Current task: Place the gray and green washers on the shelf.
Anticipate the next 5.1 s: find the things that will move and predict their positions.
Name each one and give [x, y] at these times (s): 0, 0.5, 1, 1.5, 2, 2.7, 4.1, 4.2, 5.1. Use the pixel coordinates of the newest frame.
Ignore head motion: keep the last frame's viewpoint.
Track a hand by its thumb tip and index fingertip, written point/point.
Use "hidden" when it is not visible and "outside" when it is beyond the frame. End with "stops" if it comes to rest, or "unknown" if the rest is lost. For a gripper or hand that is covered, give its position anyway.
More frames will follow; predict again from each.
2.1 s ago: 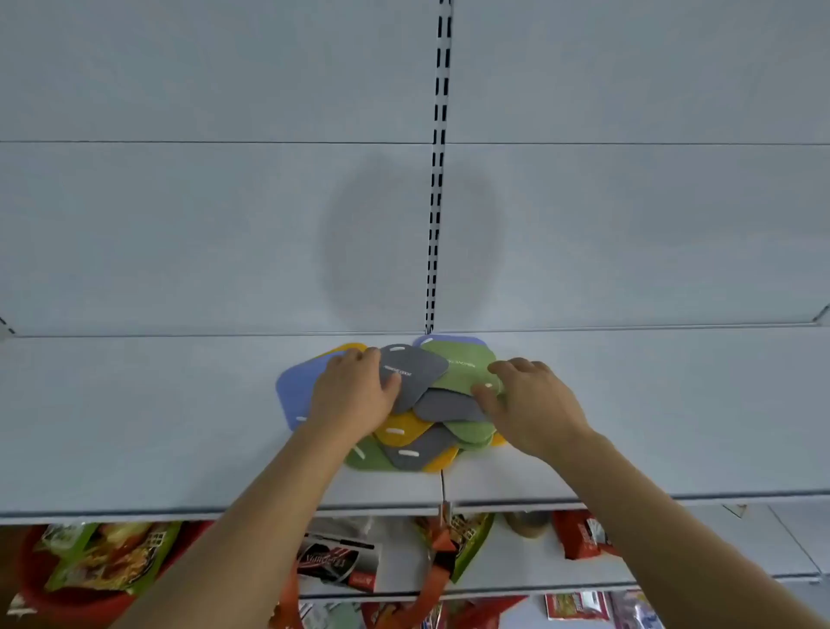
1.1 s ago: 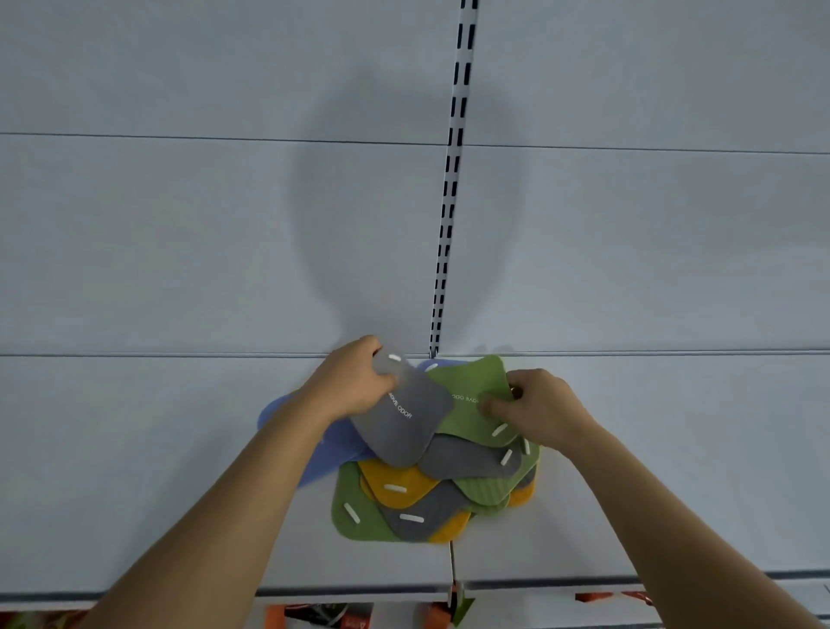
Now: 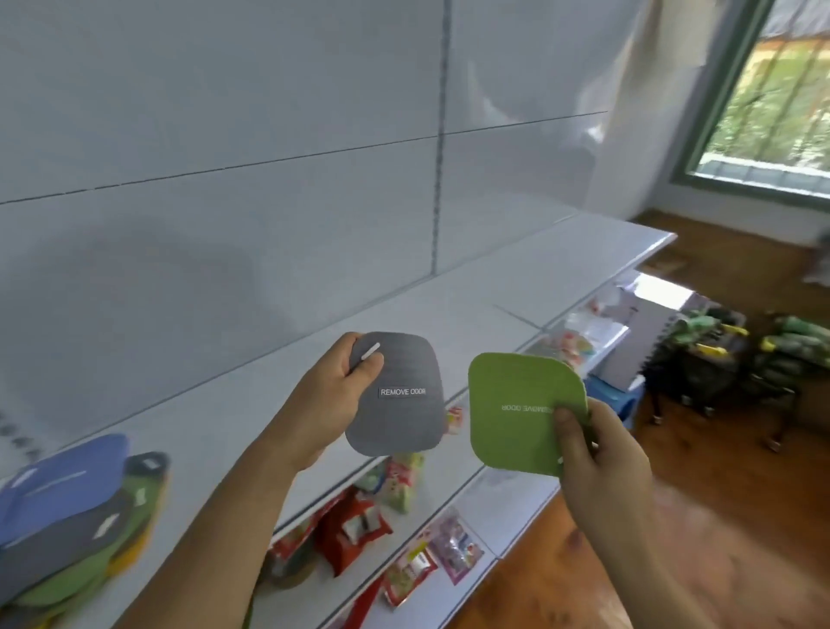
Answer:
gray square silicone washer: [394, 393] [573, 330] [537, 268] [504, 267] [484, 274] [479, 275] hidden hidden hidden
green square silicone washer: [527, 412] [691, 360] [621, 259] [552, 240] [518, 252] [518, 254] hidden hidden hidden
left hand: [378, 349]/[390, 354] [560, 297]/[566, 300] [522, 246]/[529, 247] [487, 254]/[486, 261] [457, 267]/[461, 272] [463, 273]/[450, 278] [418, 481]/[363, 513] [372, 517]/[321, 548] outside
right hand: [568, 416]/[557, 416] [721, 374]/[709, 366] [643, 265]/[635, 264] [560, 240]/[557, 242] [525, 248]/[527, 252] [524, 253]/[521, 246] [433, 448]/[407, 445] [393, 467]/[367, 459] [16, 591]/[59, 554]

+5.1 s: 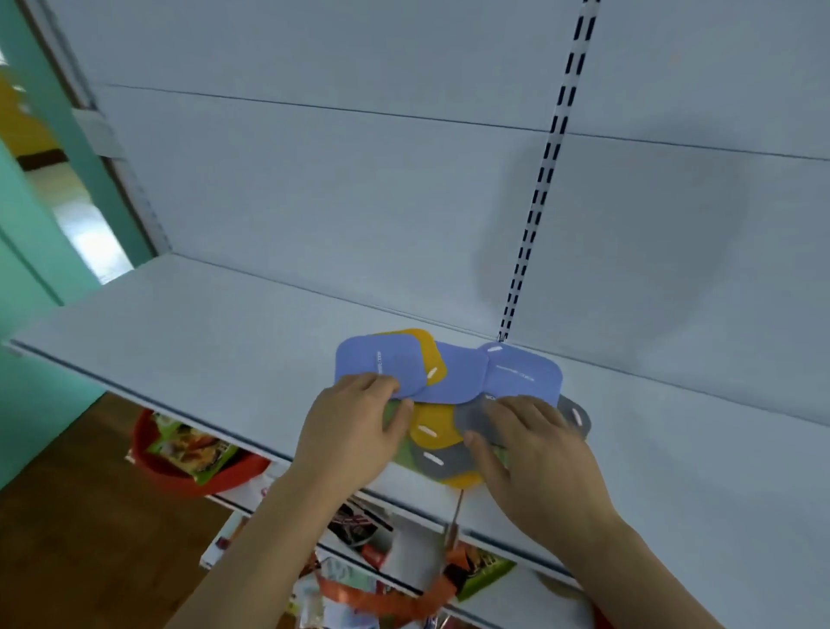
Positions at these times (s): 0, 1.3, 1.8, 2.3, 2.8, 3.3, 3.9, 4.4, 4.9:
blue square silicone washer: [380, 363] [367, 355] [419, 335] [828, 537] outside outside outside outside outside
yellow square silicone washer: [428, 354] [412, 353] [512, 388] outside hidden hidden hidden outside outside
left hand: [406, 409]/[389, 410] [354, 335]/[334, 336] [403, 323]/[415, 308] [777, 500]/[792, 468] outside outside outside outside outside
right hand: [479, 437]/[495, 429] [440, 356]/[440, 366] [553, 416]/[533, 401] outside unknown

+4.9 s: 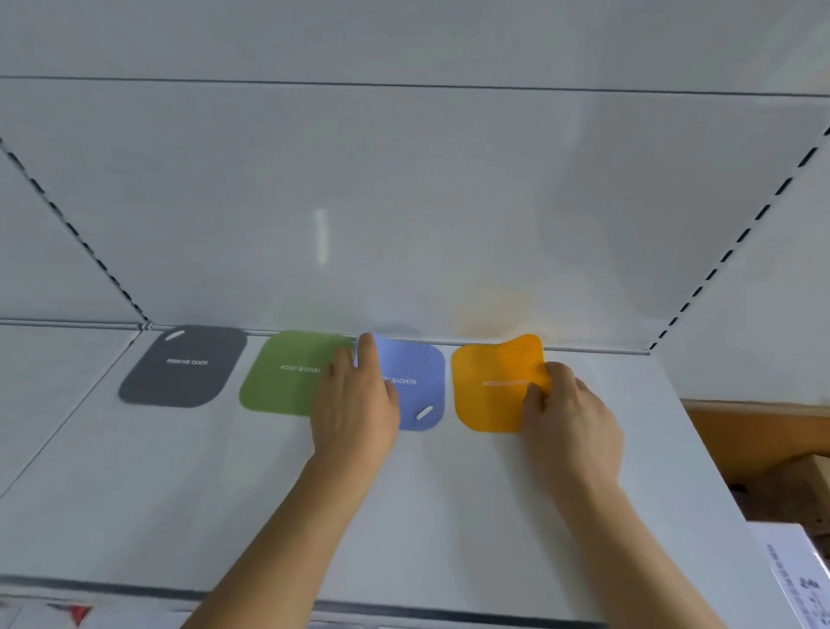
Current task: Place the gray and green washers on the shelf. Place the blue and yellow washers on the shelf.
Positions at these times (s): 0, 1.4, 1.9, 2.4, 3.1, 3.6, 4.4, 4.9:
blue square silicone washer: [402, 383] [405, 382] [425, 380] [428, 380] [441, 383] [434, 381] stops
yellow square silicone washer: [499, 384] [500, 385] [539, 384] [534, 384] [539, 386] [544, 371] stops
left hand: [378, 381]/[359, 342] [373, 370]/[365, 343] [384, 367]/[380, 383] [404, 365]/[388, 335] [413, 380]/[405, 364] [391, 410]/[375, 416] outside outside
right hand: [547, 391]/[545, 385] [513, 397]/[545, 381] [564, 375]/[586, 390] [559, 375]/[570, 350] [564, 378]/[581, 350] [508, 416]/[522, 408] outside outside

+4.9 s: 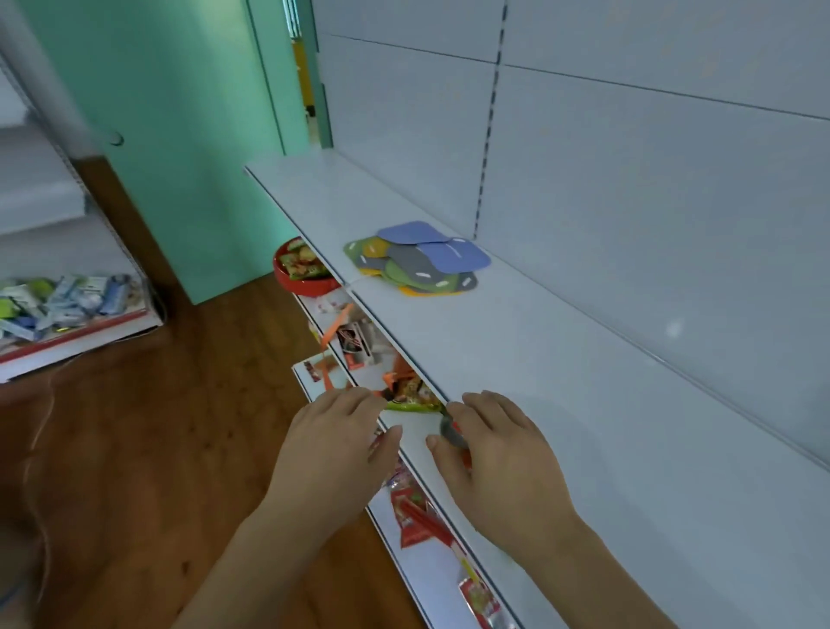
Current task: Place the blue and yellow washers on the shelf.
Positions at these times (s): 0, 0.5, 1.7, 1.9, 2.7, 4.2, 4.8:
blue square silicone washer: [411, 233] [411, 233] [420, 225] [414, 212] [449, 233] hidden hidden
left hand: [397, 423]/[388, 400] [342, 296]/[343, 298] [408, 225]/[401, 229] [405, 199]/[412, 205] [431, 219]/[443, 209] unknown
right hand: [439, 440]/[455, 418] [381, 308]/[402, 302] [440, 265]/[476, 268] [447, 257]/[493, 254] [454, 282]/[452, 266] unknown

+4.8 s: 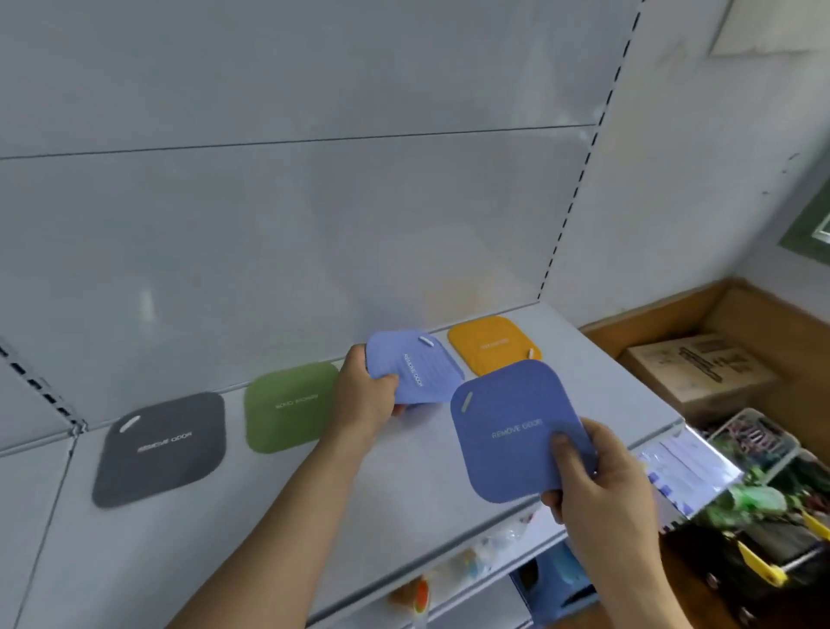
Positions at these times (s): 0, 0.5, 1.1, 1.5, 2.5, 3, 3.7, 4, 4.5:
blue square silicone washer: [412, 367] [415, 370] [385, 387] [385, 387] hidden hidden hidden hidden hidden
blue square silicone washer: [520, 431] [495, 375] [417, 364] stops
left hand: [388, 382]/[384, 357] [411, 363]/[377, 338] [414, 488]/[393, 473] [405, 507]/[384, 491] unknown
right hand: [563, 438]/[548, 437] [531, 376]/[519, 374] [448, 360]/[450, 365] [445, 385]/[452, 367] unknown

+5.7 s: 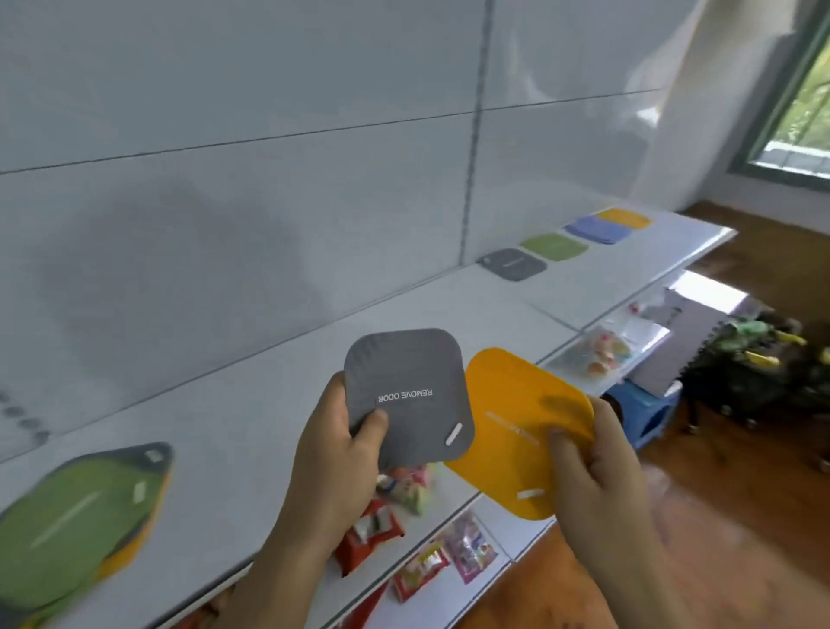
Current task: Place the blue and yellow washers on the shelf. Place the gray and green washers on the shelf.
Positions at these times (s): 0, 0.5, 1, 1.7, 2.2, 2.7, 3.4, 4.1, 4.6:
gray square silicone washer: [407, 396] [558, 300] [520, 262] [521, 261] [520, 263] [520, 263] [520, 263] [520, 263] hidden
yellow square silicone washer: [521, 432] [678, 357] [627, 265] [617, 236] [679, 209] [630, 213] [642, 207] hidden hidden
left hand: [377, 411]/[385, 381] [536, 316]/[543, 293] [505, 278]/[507, 259] [522, 280]/[512, 273] [644, 267]/[636, 263] [642, 254]/[630, 254] [634, 263]/[623, 263] [594, 393]/[568, 402] [397, 521]/[366, 543]
right hand: [555, 430]/[550, 420] [690, 374]/[697, 352] [637, 274]/[636, 266] [616, 243]/[620, 235] [688, 210]/[685, 207] [636, 208]/[625, 204] [638, 223]/[629, 215] [588, 347]/[567, 349] [414, 451]/[389, 450]

